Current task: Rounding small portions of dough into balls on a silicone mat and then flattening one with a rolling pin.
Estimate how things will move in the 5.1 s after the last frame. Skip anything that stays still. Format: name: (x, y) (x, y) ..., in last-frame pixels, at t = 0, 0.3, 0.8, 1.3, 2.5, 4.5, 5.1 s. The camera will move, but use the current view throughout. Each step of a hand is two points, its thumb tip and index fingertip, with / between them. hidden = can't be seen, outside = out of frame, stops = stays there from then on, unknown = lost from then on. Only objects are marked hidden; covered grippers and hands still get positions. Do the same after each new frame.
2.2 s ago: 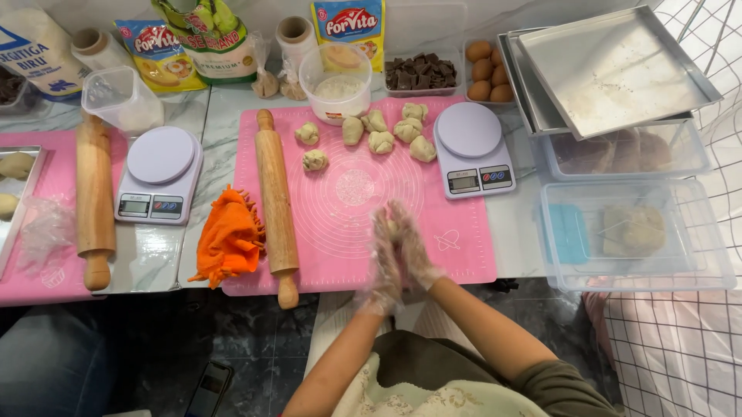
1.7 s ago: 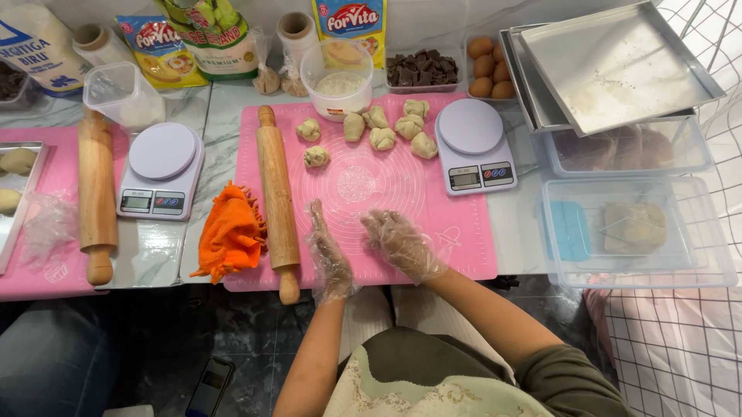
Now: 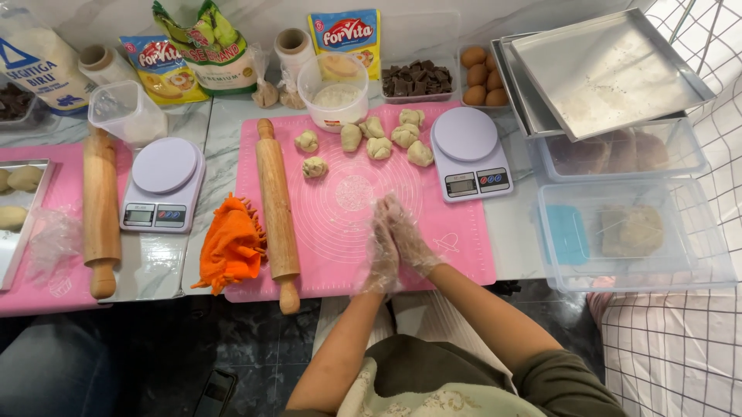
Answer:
small pale dough ball: hidden hidden (389, 226) (390, 218) (385, 225) (405, 225) (394, 218)
left hand: (389, 226)/(382, 206) (377, 236)/(377, 214) (353, 250)/(354, 216) (335, 248)/(335, 218) (336, 246)/(335, 214) (384, 246)/(392, 218) (366, 241)/(377, 214)
right hand: (383, 218)/(380, 202) (391, 213)/(387, 196) (396, 213)/(396, 201) (384, 220)/(381, 203) (401, 209)/(395, 194) (408, 223)/(412, 206) (411, 205)/(403, 189)

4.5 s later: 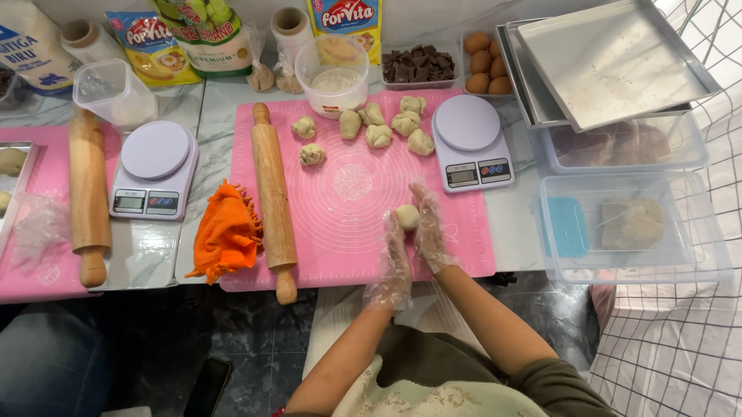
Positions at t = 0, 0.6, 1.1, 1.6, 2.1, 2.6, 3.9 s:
small pale dough ball: (406, 217) (396, 210) (393, 211) (390, 212) (388, 212) (385, 212) (398, 208)
left hand: (385, 238)/(393, 209) (366, 233)/(377, 204) (339, 246)/(352, 206) (340, 241)/(351, 205) (342, 247)/(354, 207) stops
right hand: (408, 214)/(412, 197) (412, 196)/(405, 179) (384, 225)/(374, 213) (391, 231)/(382, 214) (370, 240)/(359, 224) (376, 217)/(373, 208) (402, 204)/(396, 190)

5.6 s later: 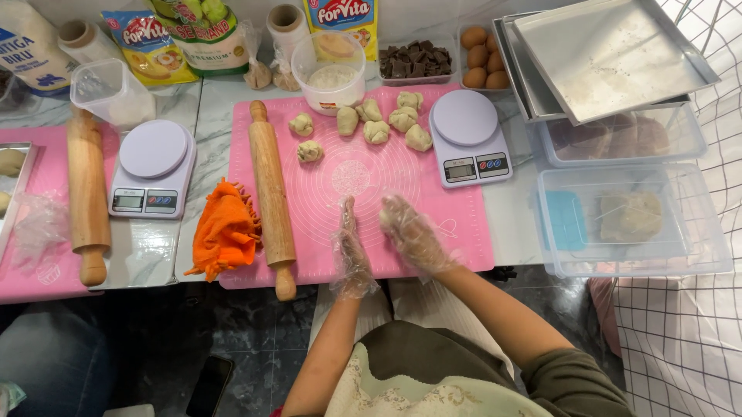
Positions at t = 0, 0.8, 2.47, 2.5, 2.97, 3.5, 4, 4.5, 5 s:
left hand: (336, 238)/(349, 202) (334, 244)/(347, 203) (351, 216)/(355, 193) (351, 214)/(360, 191) (375, 213)/(390, 200) (361, 221)/(371, 196) (372, 230)/(375, 207) (352, 221)/(366, 196) (366, 222)/(372, 196)
right hand: (383, 226)/(379, 207) (382, 234)/(372, 209) (386, 217)/(391, 202) (388, 218)/(392, 206) (385, 223)/(384, 220) (389, 213)/(383, 206) (379, 234)/(375, 204) (386, 214)/(390, 203) (392, 212)/(386, 193)

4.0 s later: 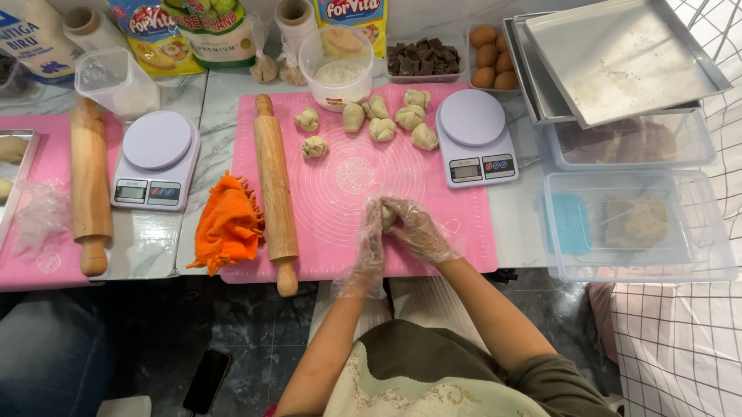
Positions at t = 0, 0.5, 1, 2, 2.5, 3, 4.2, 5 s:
small pale dough ball: (387, 215) (392, 213) hidden hidden hidden (402, 210) (407, 208) (392, 213)
left hand: (374, 228)/(379, 204) (355, 218)/(369, 194) (368, 219)/(376, 194) (347, 235)/(359, 194) (353, 227)/(361, 196) (390, 213)/(395, 191) (398, 226)/(398, 204) (370, 214)/(379, 186)
right hand: (382, 232)/(379, 202) (389, 212)/(393, 201) (396, 211)/(390, 190) (386, 215)/(380, 202) (391, 209)/(390, 190) (415, 200)/(408, 182) (427, 189)/(406, 178) (430, 190)/(413, 181)

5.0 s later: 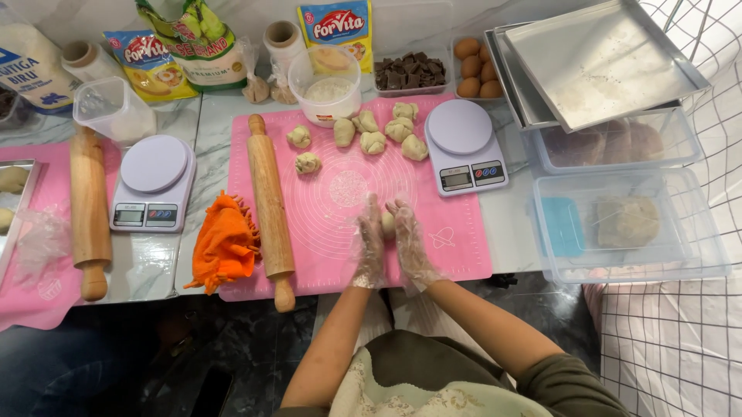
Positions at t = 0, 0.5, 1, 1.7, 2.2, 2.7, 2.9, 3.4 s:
small pale dough ball: (387, 225) (382, 229) (385, 229) (383, 225) (383, 226) (383, 237) (380, 234) (372, 225)
left hand: (366, 226)/(373, 198) (332, 259)/(340, 218) (378, 230)/(381, 209) (347, 218)/(343, 189) (357, 236)/(352, 212) (337, 246)/(350, 211) (340, 243)/(349, 210) (332, 231)/(336, 199)
right hand: (422, 200)/(406, 192) (370, 231)/(373, 212) (398, 201)/(393, 190) (429, 203)/(413, 185) (412, 200)/(395, 190) (371, 233)/(368, 220) (372, 236)/(363, 225) (369, 221)/(361, 204)

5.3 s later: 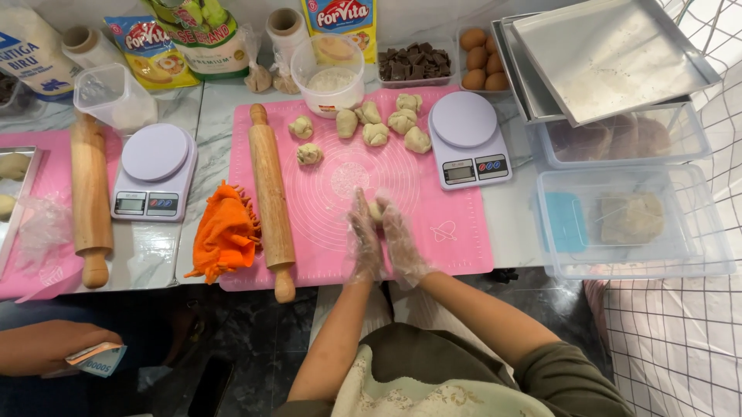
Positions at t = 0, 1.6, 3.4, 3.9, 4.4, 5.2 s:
small pale dough ball: (376, 212) (386, 211) stops
left hand: (360, 221)/(365, 193) (370, 211)/(374, 187) (407, 223)/(392, 199) (338, 226)/(331, 196) (298, 246)/(297, 208) (288, 255)/(292, 224)
right hand: (418, 179)/(406, 168) (403, 217)/(398, 200) (403, 206)/(395, 192) (379, 209)/(380, 194) (394, 219)/(392, 197) (405, 192)/(402, 178)

